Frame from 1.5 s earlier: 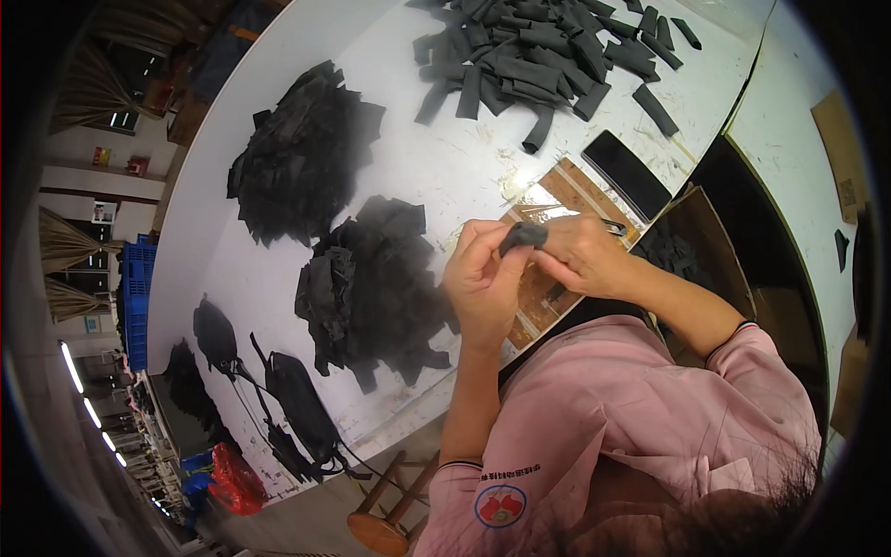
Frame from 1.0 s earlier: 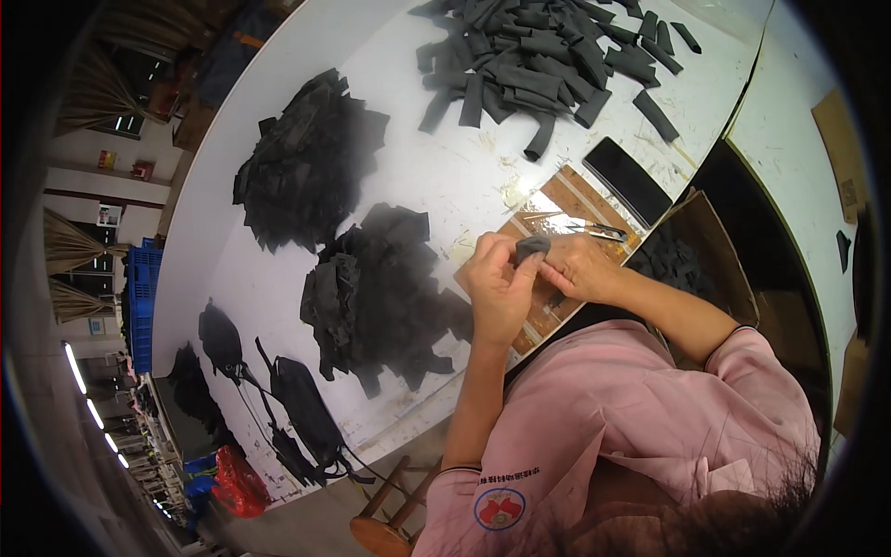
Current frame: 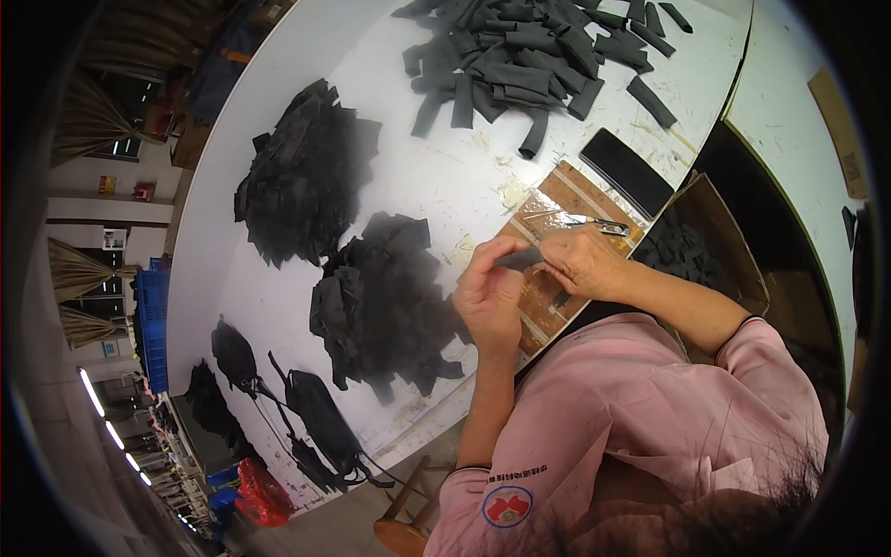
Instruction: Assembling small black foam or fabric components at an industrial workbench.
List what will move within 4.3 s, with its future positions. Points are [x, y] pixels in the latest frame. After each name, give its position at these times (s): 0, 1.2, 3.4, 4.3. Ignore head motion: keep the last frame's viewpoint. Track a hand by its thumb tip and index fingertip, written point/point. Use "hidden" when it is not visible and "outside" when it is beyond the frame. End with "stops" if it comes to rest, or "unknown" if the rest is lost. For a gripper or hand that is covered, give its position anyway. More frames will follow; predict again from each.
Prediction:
left hand: [522, 263]/[519, 249] [508, 269]/[502, 258] [476, 312]/[484, 310] [504, 317]/[503, 317]
right hand: [547, 268]/[552, 261] [542, 277]/[557, 267] [529, 309]/[521, 297] [501, 336]/[511, 309]

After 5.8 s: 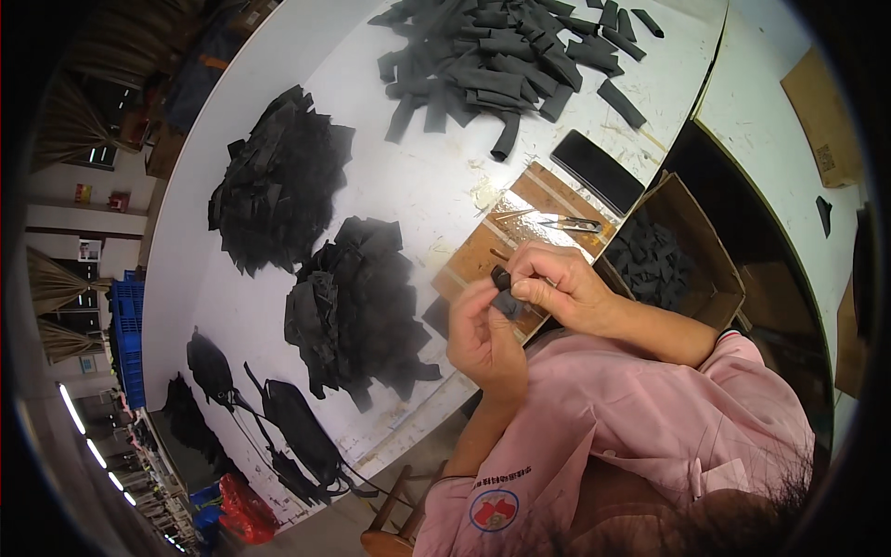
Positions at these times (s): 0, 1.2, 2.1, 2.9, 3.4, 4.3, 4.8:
black fabric sleeve: [504, 294] [498, 256] [507, 249] [480, 263] [487, 249] hidden hidden
black fabric sleeve: [437, 316] [437, 316] [437, 316] hidden hidden [493, 320] [516, 333]
left hand: [498, 298]/[490, 286] [487, 256]/[480, 242] [523, 251]/[515, 239] [452, 279]/[453, 261] [459, 279]/[459, 272] [475, 320]/[455, 295] [485, 322]/[491, 320]
right hand: [517, 290]/[526, 288] [502, 234]/[508, 236] [514, 268]/[528, 260] [507, 269]/[526, 256] [505, 275]/[529, 261] [490, 317]/[492, 306] [517, 323]/[515, 315]

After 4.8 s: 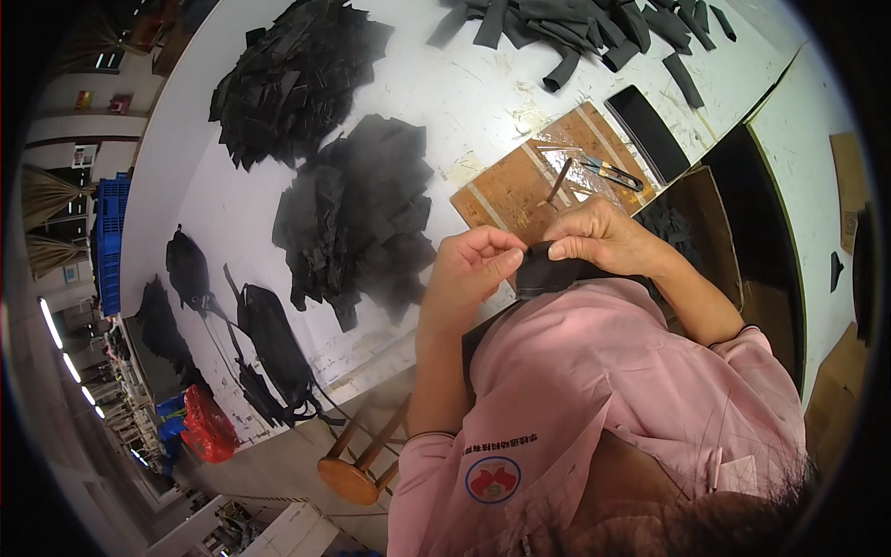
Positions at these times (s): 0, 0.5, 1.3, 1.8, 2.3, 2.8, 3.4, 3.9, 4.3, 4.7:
black fabric sleeve: [546, 270] [496, 225] [503, 212] [542, 227] [578, 231] [543, 186] [542, 182] [538, 181] [556, 178] [521, 181]
left hand: [517, 249]/[521, 249] [505, 249]/[505, 246] [502, 237]/[490, 223] [552, 264]/[546, 233] [549, 211]/[543, 191] [522, 175]/[531, 158] [540, 187]/[530, 163] [518, 188]/[521, 179] [575, 188]/[568, 177] [502, 179]/[516, 164]
right hand: [550, 258]/[547, 250] [525, 252]/[535, 230] [522, 226]/[522, 234] [554, 235]/[556, 239] [581, 194]/[587, 212] [546, 154]/[559, 181] [537, 161]/[542, 183] [547, 204]/[571, 189] [553, 205]/[566, 197] [550, 201]/[563, 192]

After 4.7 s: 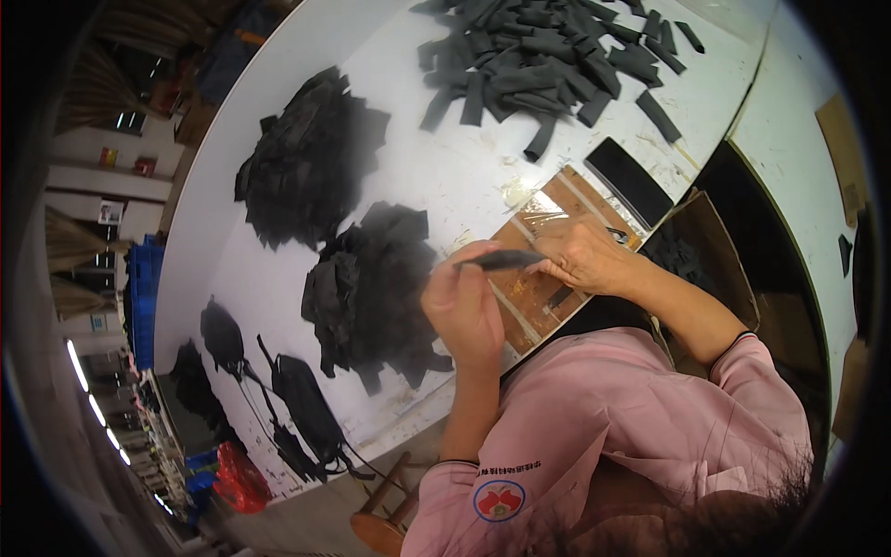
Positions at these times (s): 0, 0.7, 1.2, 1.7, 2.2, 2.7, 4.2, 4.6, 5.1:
black fabric sleeve: [503, 259] [548, 184] [573, 138] stops
bunch of flat black fabric pieces: [333, 295] [333, 295] [326, 294] [351, 305] [460, 269] [481, 267] [464, 267] stops
left hand: [478, 265]/[488, 251] [420, 308]/[399, 298] [358, 281]/[336, 280] [371, 280]/[361, 270] [514, 286]/[501, 270] [467, 233]/[448, 230] [477, 334]/[476, 331] [483, 326]/[483, 324] [478, 337]/[470, 319]
right hand: [535, 270]/[547, 260] [547, 199]/[562, 205] [547, 217]/[559, 214] [549, 216]/[563, 216] [547, 217]/[558, 217] [545, 217]/[558, 216] [493, 294]/[504, 290] [483, 334]/[482, 319] [487, 316]/[489, 316]

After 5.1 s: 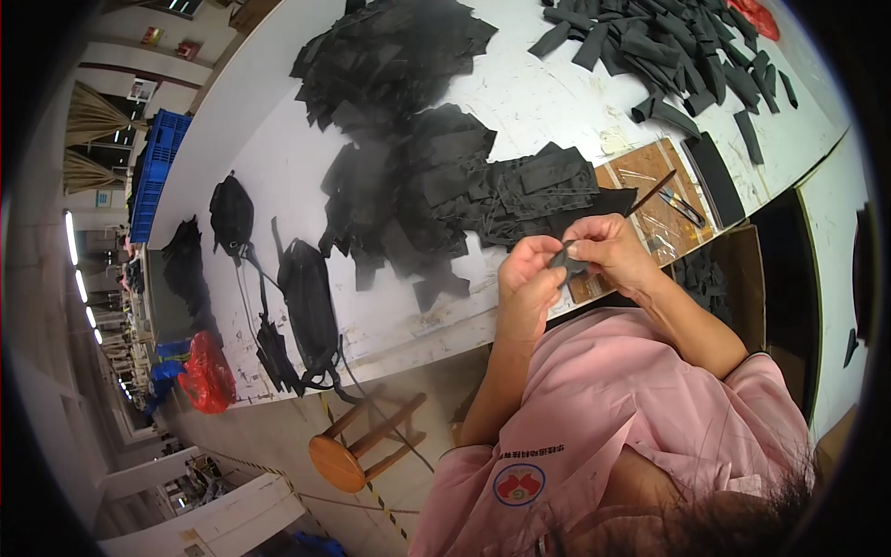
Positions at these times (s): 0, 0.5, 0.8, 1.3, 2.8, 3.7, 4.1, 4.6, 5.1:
black fabric sleeve: [567, 260] [555, 252] [606, 296] [648, 282] hidden [578, 232] [594, 261] [593, 274] [589, 284]
left hand: [555, 265]/[551, 244] [535, 247]/[531, 235] [586, 270]/[573, 258] [634, 243]/[631, 240] [709, 435]/[727, 437] [544, 245]/[534, 222] [524, 247]/[543, 232] [553, 272]/[559, 264] [552, 289]/[558, 281]
right hand: [567, 247]/[568, 248] [569, 263]/[568, 250] [603, 288]/[595, 273] [652, 284]/[647, 267] [779, 261]/[773, 261] [629, 231]/[627, 231] [633, 249]/[629, 253] [631, 259]/[631, 260] [627, 265]/[629, 267]

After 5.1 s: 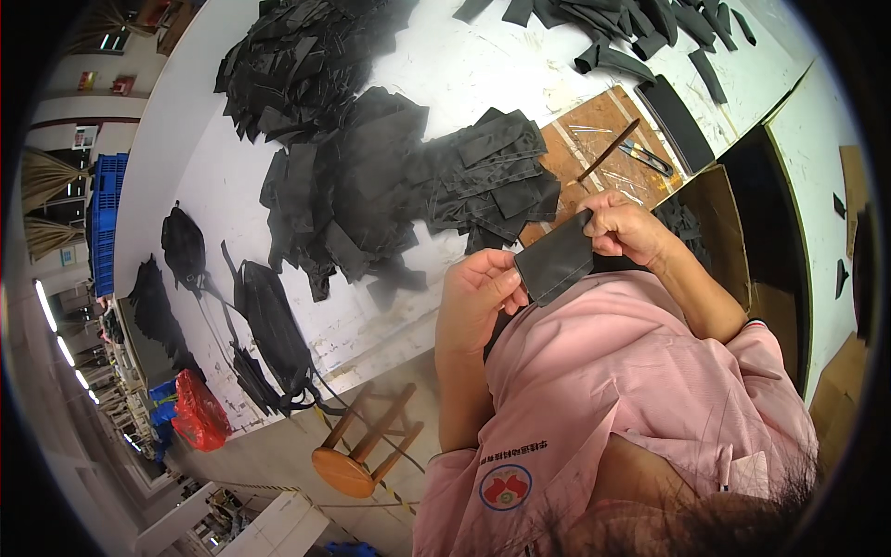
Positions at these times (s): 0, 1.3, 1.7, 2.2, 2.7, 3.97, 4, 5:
left hand: [513, 272]/[519, 261] [507, 276]/[509, 265] [509, 279]/[513, 268] [509, 281]/[514, 269] [509, 281]/[508, 271] [518, 292]/[516, 279] stops
right hand: [594, 231]/[596, 233] [590, 236]/[580, 233] [590, 238]/[580, 235] [585, 240]/[578, 239] [573, 240]/[574, 247] [571, 237]/[562, 243] [571, 238]/[563, 243] [567, 242]/[554, 238]

